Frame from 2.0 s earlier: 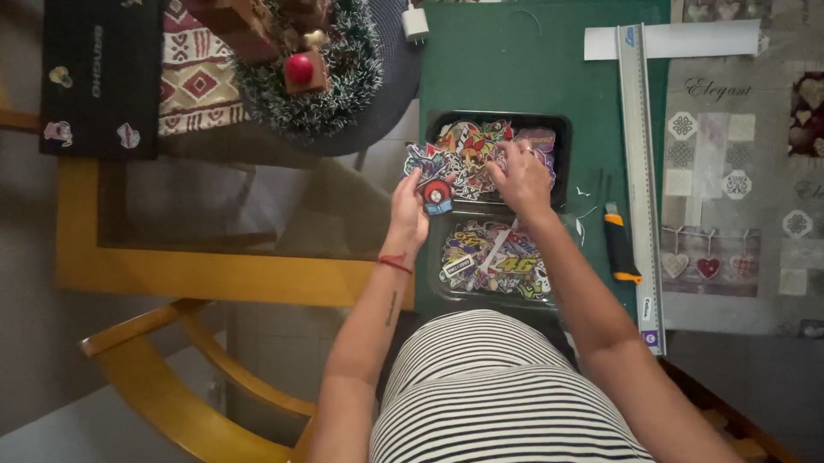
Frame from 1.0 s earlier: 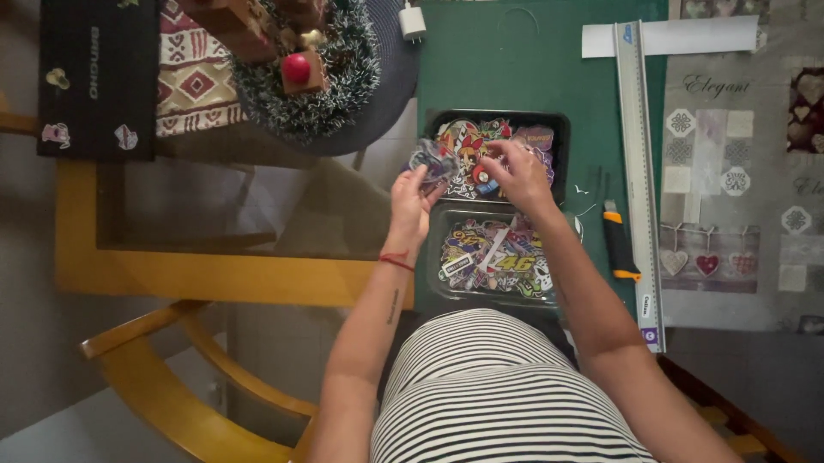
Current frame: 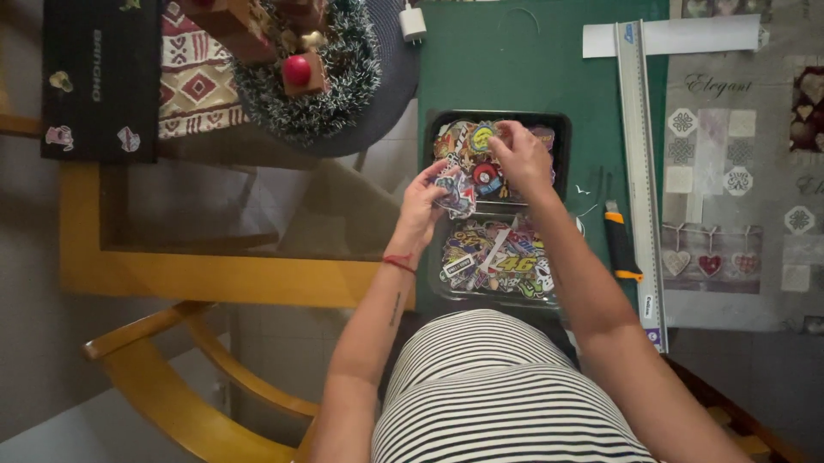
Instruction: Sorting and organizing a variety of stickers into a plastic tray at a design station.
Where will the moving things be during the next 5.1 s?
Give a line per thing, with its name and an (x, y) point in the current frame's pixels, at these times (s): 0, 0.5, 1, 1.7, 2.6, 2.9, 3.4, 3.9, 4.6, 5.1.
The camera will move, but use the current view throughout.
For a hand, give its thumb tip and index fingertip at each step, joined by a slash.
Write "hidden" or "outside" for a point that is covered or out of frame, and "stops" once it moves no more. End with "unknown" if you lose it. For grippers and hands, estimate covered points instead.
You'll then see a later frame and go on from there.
small bunch of assorted stickers: (455, 189) (454, 176) (443, 175) hidden hidden hidden hidden hidden hidden hidden
large bunch of assorted stickers: hidden hidden hidden hidden hidden hidden hidden hidden (503, 258) (500, 239)
left hand: (450, 195)/(448, 162) (450, 175)/(449, 165) (437, 176)/(438, 169) (453, 159)/(452, 140) (486, 246)/(492, 228) (481, 258)/(486, 241) (493, 265)/(497, 231) (473, 266)/(484, 244) (482, 269)/(484, 228) (463, 261)/(466, 217)
right hand: (489, 140)/(497, 127) (476, 161)/(475, 164) (488, 158)/(490, 159) (539, 146)/(541, 132) (547, 237)/(554, 227) (536, 230)/(539, 225) (535, 244)/(540, 232) (516, 249)/(521, 225) (511, 257)/(511, 236) (533, 233)/(530, 222)

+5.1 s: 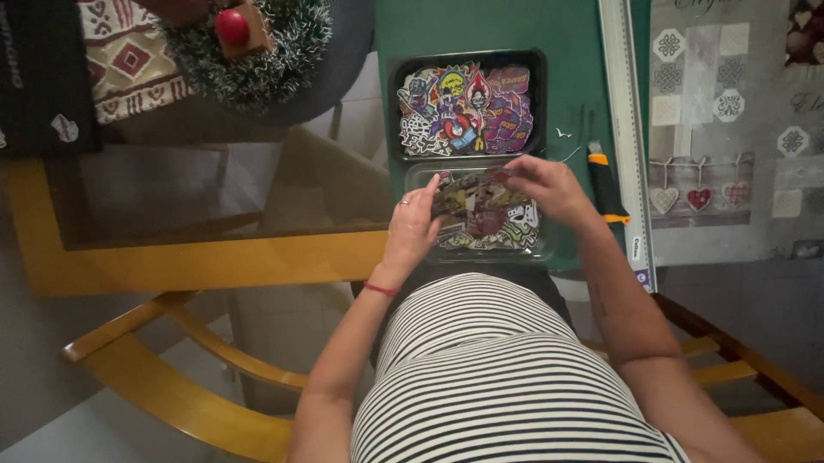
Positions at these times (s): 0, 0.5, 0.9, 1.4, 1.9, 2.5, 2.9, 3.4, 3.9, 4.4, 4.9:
large bunch of assorted stickers: (474, 195) (487, 183) (471, 168) (426, 133) (401, 106) (401, 105) (395, 108) (376, 119) (375, 118) (368, 117) (366, 116)
yellow Dunlop sticker: hidden hidden hidden hidden (446, 87) (453, 72) (453, 72) (432, 94) (410, 86) stops
black dotted sticker: hidden hidden hidden hidden (462, 167) (462, 167) (462, 167) (462, 167) (463, 159) (437, 110) (433, 109)
pink heart sticker: hidden hidden hidden hidden hidden hidden (423, 106) (407, 115) (407, 113) (401, 112) (399, 111)
blue sticker with yellow lettering: hidden hidden (466, 141) (411, 92) (378, 70) (385, 70) (378, 74) (356, 88) (356, 87) (348, 87) (344, 85)
left hand: (439, 222)/(436, 176) (437, 216)/(439, 180) (417, 190)/(450, 177) (427, 125)/(443, 126) (394, 103)/(400, 103) (402, 101)/(411, 100) (396, 107)/(403, 108) (380, 117)/(384, 117) (382, 116)/(388, 114) (373, 121)/(376, 118) (371, 114)/(376, 114)
right hand: (508, 186)/(504, 175) (530, 166)/(528, 153) (507, 168)/(506, 156) (451, 142)/(454, 118) (463, 101)/(461, 77) (424, 115)/(438, 93) (448, 95)/(443, 92) (444, 114)/(444, 85) (462, 159)/(466, 149) (447, 151)/(451, 136) (444, 134)/(452, 126)

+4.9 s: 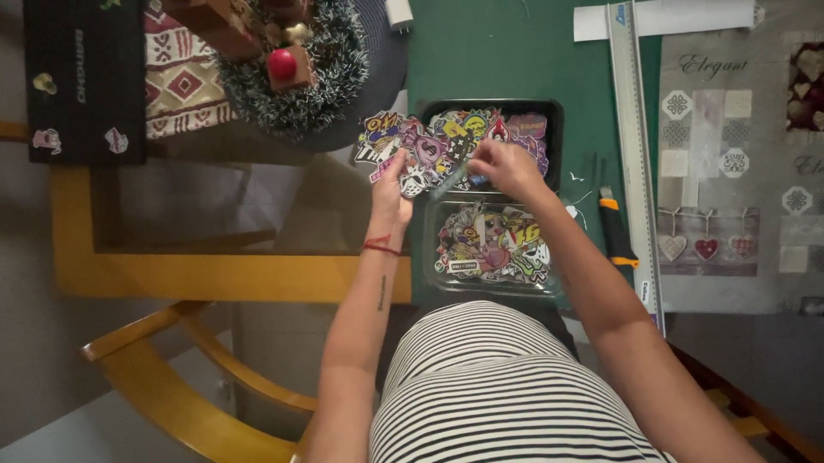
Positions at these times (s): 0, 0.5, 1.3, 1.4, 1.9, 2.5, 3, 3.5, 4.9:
round blue-grey sticker: hidden hidden hidden hidden hidden hidden (474, 207) (472, 165) hidden
pink heart sticker: (429, 149) (431, 150) (432, 149) (431, 150) (429, 151) (434, 151) (433, 153) (432, 153) (459, 152)
right hand: (467, 172)/(475, 166) (476, 195)/(482, 194) (473, 210)/(461, 213) (473, 216)/(462, 214) (477, 162)/(477, 155) (488, 210)/(465, 215) (484, 201)/(482, 194) (477, 157)/(465, 145) (470, 152)/(469, 151)

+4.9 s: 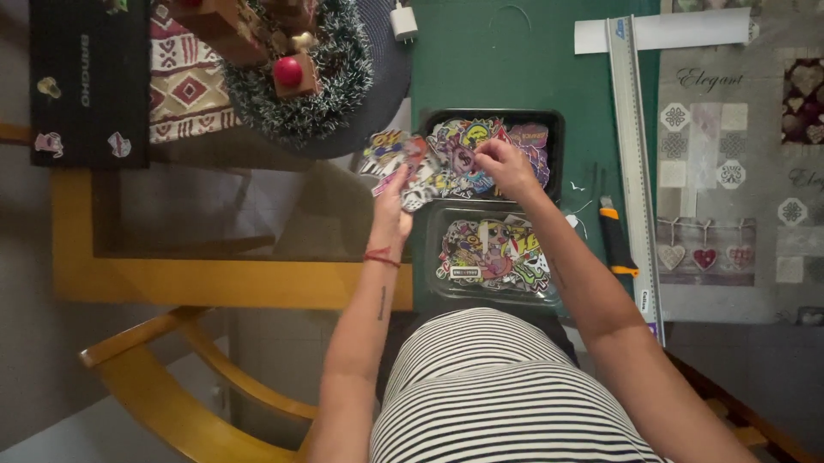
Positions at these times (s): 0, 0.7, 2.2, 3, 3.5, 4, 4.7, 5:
large bunch of assorted stickers: (397, 166) (389, 166) (394, 166) (428, 166) (424, 168) (433, 172) (424, 174) (420, 174)
orange and red sticker: (415, 150) (404, 150) (409, 150) (449, 156) (475, 151) hidden hidden hidden
white sticker with dark red picture: hidden hidden hidden hidden hidden hidden (459, 142) (478, 148)
blue sticker with yellow lettering: (385, 139) (374, 142) (380, 140) (425, 140) (420, 141) (432, 145) (422, 145) (416, 145)
left hand: (407, 163)/(409, 161) (395, 168)/(395, 160) (401, 166)/(402, 160) (443, 170)/(448, 173) (437, 172)/(442, 171) (448, 169)/(450, 175) (433, 170)/(430, 178) (426, 171)/(422, 178)
right hand: (473, 160)/(473, 158) (476, 171)/(473, 164) (481, 156)/(478, 154) (457, 165)/(465, 154) (489, 141)/(497, 120) (448, 181)/(451, 160) (476, 135)/(479, 134) (481, 141)/(493, 125)

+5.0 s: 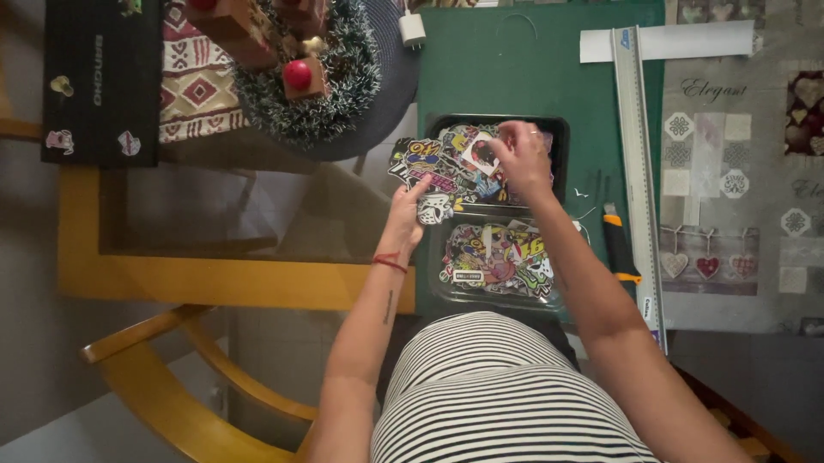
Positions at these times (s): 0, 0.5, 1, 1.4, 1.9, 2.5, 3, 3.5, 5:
large bunch of assorted stickers: (425, 177) (419, 177) (443, 187) (428, 187) (408, 185) (424, 175) (412, 173) (424, 171) (401, 175)
blue sticker with yellow lettering: (422, 149) (416, 150) (449, 152) (472, 130) (457, 132) (457, 132) (457, 132) (457, 132) hidden
left hand: (431, 175)/(427, 181) (419, 181)/(417, 184) (462, 190)/(454, 184) (446, 190)/(439, 187) (424, 189)/(414, 185) (441, 171)/(433, 175) (422, 182)/(410, 182) (425, 163)/(425, 175) (392, 169)/(400, 170)
right hand: (485, 147)/(498, 131) (482, 164)/(493, 157) (458, 156)/(462, 150) (487, 130)/(484, 130) (479, 144)/(480, 126) (450, 192)/(458, 176) (481, 174)/(493, 166) (445, 200)/(448, 172) (468, 181)/(475, 173)

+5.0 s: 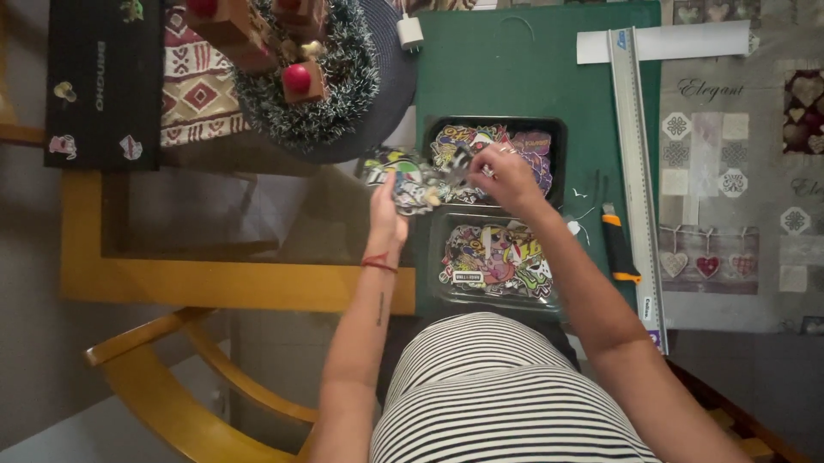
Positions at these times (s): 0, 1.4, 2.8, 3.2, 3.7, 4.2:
large bunch of assorted stickers: (402, 177) (412, 168) (432, 163) (433, 166) (429, 174) (435, 170)
yellow-green graphic sticker: hidden hidden hidden (443, 169) (451, 150) (459, 147)
left hand: (394, 171)/(402, 173) (404, 168)/(414, 169) (417, 172)/(433, 172) (413, 171)/(437, 169) (412, 162)/(435, 163) (450, 170)/(439, 173)
right hand: (469, 183)/(475, 175) (477, 184)/(481, 182) (447, 190)/(453, 179) (449, 190)/(456, 153) (467, 165)/(470, 172) (476, 165)/(474, 144)

